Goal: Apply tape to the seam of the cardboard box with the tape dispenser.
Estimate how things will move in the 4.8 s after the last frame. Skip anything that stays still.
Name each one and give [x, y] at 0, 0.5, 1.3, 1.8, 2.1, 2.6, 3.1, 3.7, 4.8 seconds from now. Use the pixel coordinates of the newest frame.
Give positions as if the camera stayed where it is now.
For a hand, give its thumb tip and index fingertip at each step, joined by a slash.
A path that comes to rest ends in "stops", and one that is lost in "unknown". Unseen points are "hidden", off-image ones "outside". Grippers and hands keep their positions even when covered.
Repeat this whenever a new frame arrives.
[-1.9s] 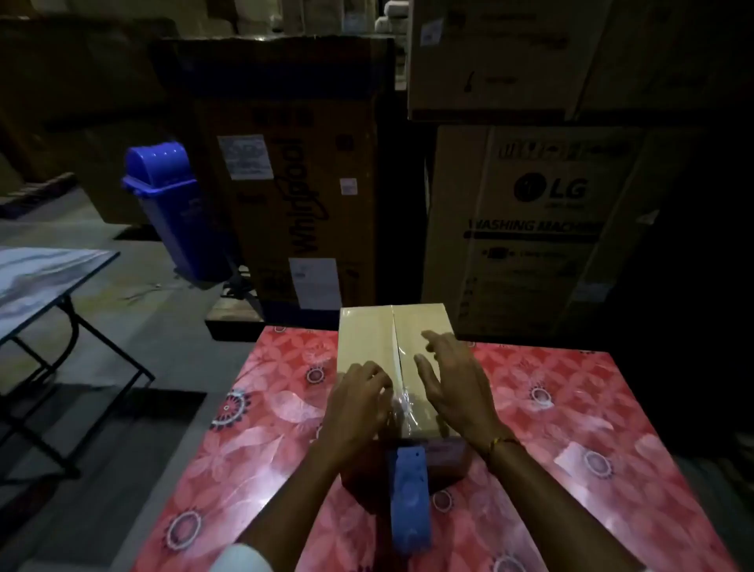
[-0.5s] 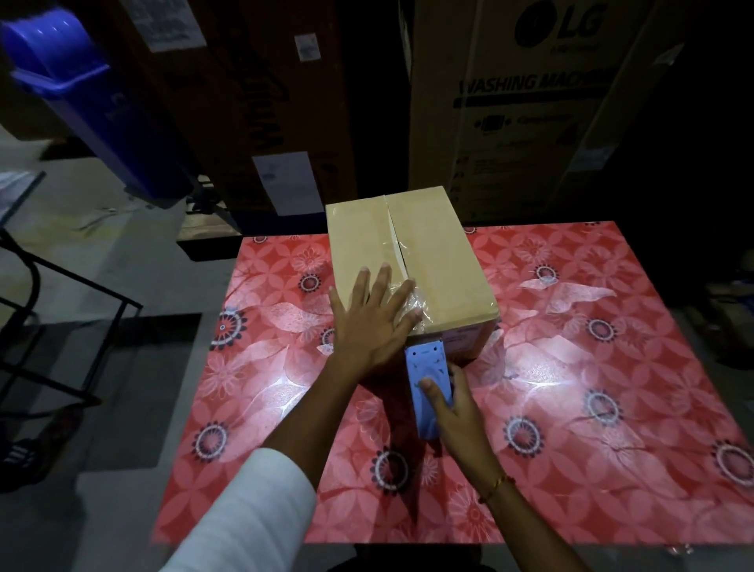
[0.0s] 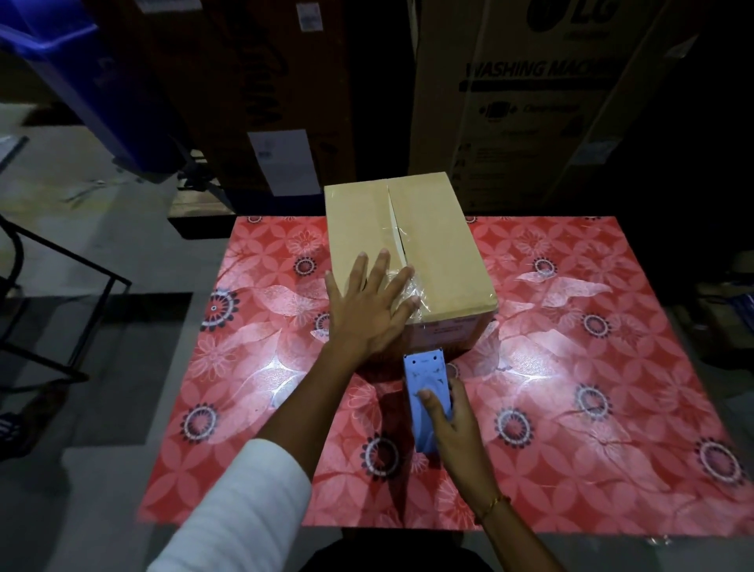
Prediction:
blue tape dispenser with clear tape roll: [429, 399] [430, 406] [429, 403] [432, 401] [432, 410] [434, 407] [443, 406] [464, 438] [533, 399]
left hand: [414, 295]/[407, 262] [414, 295]/[407, 262] [415, 295]/[407, 263] [413, 301]/[410, 265] [413, 297]/[409, 265] [418, 301]/[410, 265] [421, 352]/[409, 266] [392, 348]/[408, 265] [390, 338]/[385, 273]
right hand: [423, 394]/[427, 373] [427, 400]/[428, 382] [427, 383]/[423, 382] [425, 378]/[423, 377] [423, 397]/[421, 383] [425, 374]/[429, 402] [423, 365]/[427, 390] [454, 395]/[464, 412] [514, 374]/[531, 391]

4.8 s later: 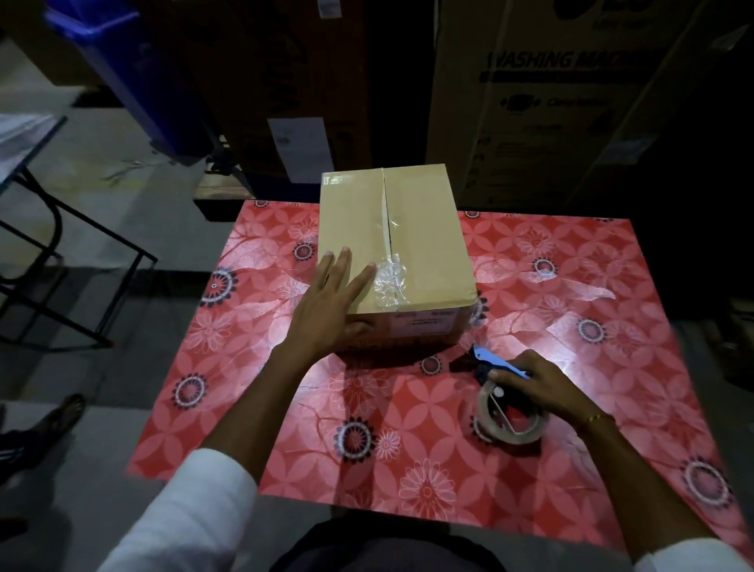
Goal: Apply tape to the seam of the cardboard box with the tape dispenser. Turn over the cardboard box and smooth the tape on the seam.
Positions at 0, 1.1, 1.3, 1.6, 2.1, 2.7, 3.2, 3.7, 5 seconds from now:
left hand: [369, 326]/[368, 261] [361, 301]/[317, 240] [339, 247]/[323, 216] [322, 201]/[319, 198] [324, 179]/[320, 182] [330, 177]/[323, 180] [407, 165]/[366, 166] [361, 177]/[364, 165] [410, 218]/[392, 188]
right hand: [491, 372]/[506, 390] [449, 310]/[459, 264] [458, 258]/[469, 224] [467, 207]/[470, 200] [404, 176]/[430, 182] [405, 184]/[434, 178] [422, 179]/[428, 175] [426, 168]/[429, 170] [427, 185]/[432, 180]

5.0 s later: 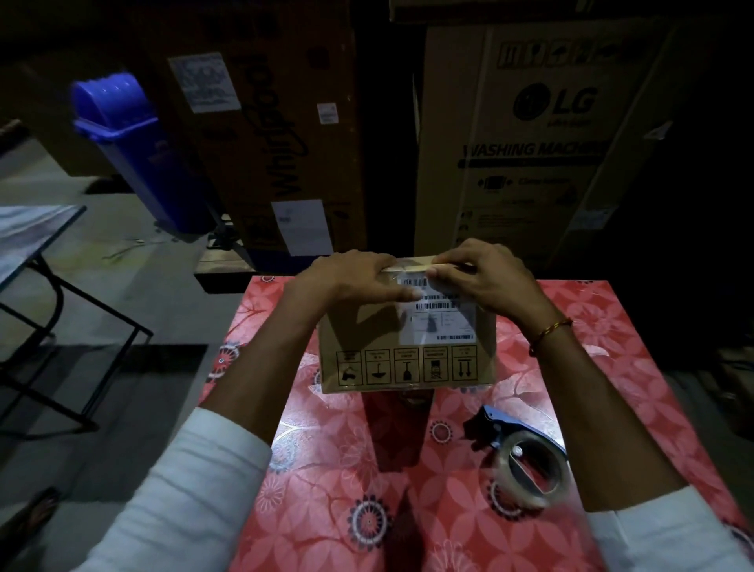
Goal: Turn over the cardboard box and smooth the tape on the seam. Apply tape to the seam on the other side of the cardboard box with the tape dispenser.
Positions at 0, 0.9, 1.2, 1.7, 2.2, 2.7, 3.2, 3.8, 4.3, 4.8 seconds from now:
small brown cardboard box: [406, 322] [406, 328] [405, 327] [402, 325] [401, 327] [389, 319] stops
blue tape dispenser with clear tape roll: [524, 458] [524, 458] [524, 458] [524, 458] [524, 458] [524, 458] [524, 458] [524, 458] [526, 456] [522, 388]
left hand: [417, 294]/[397, 267] [406, 310]/[395, 266] [404, 273]/[393, 268] [384, 309]/[391, 263] [427, 315]/[404, 265] [366, 367]/[339, 327] [357, 381]/[339, 344] [462, 411]/[454, 419] [474, 437]/[467, 434] [462, 353]/[452, 334]
right hand: [431, 266]/[433, 261] [432, 279]/[436, 272] [430, 278]/[434, 272] [428, 279]/[433, 274] [428, 285]/[433, 274] [428, 350]/[430, 348] [448, 355]/[445, 354] [530, 413]/[515, 394] [523, 438]/[520, 426] [520, 377]/[509, 365]

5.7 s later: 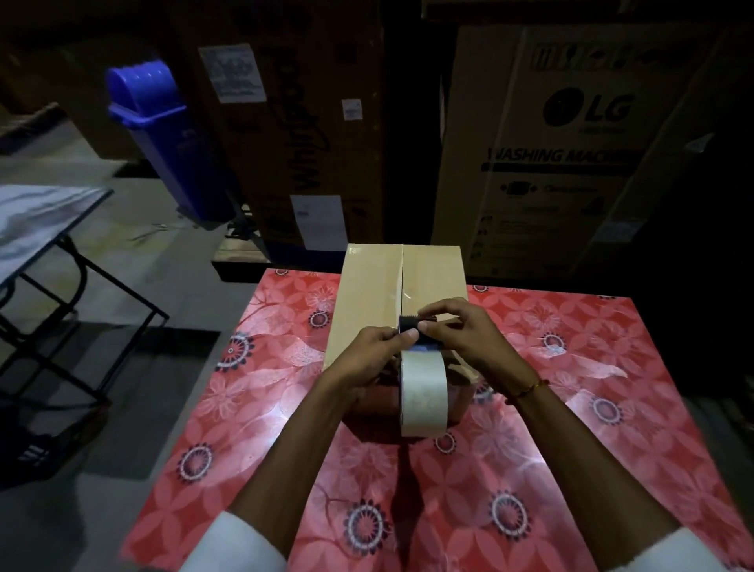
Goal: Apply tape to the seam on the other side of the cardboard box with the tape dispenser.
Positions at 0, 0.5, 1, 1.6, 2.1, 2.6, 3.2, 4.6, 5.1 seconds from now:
blue tape dispenser with clear tape roll: [423, 377] [419, 358] [428, 344] [423, 336] [430, 333] [426, 325] [441, 318] [431, 326] [427, 323]
left hand: [418, 331]/[422, 349] [423, 312]/[423, 321] [438, 314]/[429, 313] [412, 297]/[415, 304] [408, 299]/[411, 304] [406, 289]/[412, 289] [411, 263]/[417, 266] [413, 285]/[411, 290] [408, 298]/[412, 299]
right hand: [421, 324]/[420, 316] [422, 305]/[421, 309] [428, 287]/[428, 292] [425, 282]/[430, 292] [437, 288]/[434, 298] [427, 284]/[425, 288] [435, 264]/[433, 269] [433, 283]/[429, 285] [431, 280]/[430, 281]

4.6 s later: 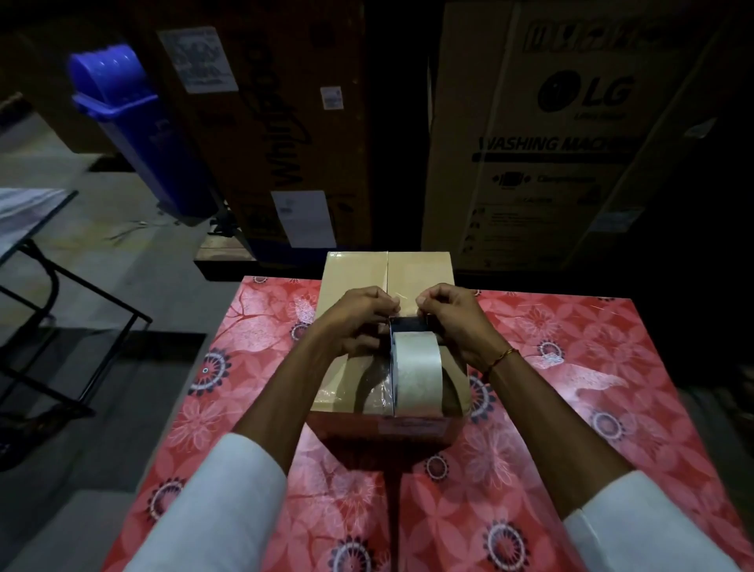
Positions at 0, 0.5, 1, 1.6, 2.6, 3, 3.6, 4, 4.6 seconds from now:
left hand: [398, 303]/[396, 309] [392, 319]/[397, 318] [389, 301]/[392, 308] [387, 301]/[392, 307] [382, 299]/[387, 303] [377, 300]/[386, 303] [387, 306]/[388, 309] stops

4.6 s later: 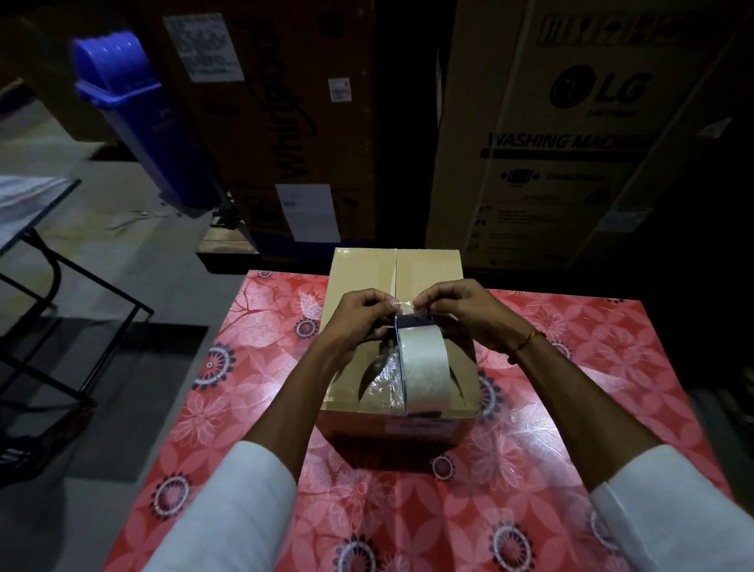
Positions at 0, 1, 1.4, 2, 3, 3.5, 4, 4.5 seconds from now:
blue tape dispenser with clear tape roll: [423, 360] [423, 359] [423, 361] [425, 362] [445, 371] [528, 426] [590, 479] [582, 494]
left hand: [396, 304]/[397, 308] [414, 312]/[409, 311] [406, 306]/[401, 315] [407, 293]/[416, 308] [421, 310]/[416, 318] [494, 319]/[482, 336] [589, 424]/[593, 402] [574, 460]/[575, 424]
right hand: [435, 308]/[419, 310] [427, 304]/[416, 299] [422, 297]/[419, 301] [421, 296]/[417, 304] [453, 323]/[426, 327] [540, 384]/[512, 374] [610, 438]/[594, 412] [595, 452]/[583, 443]

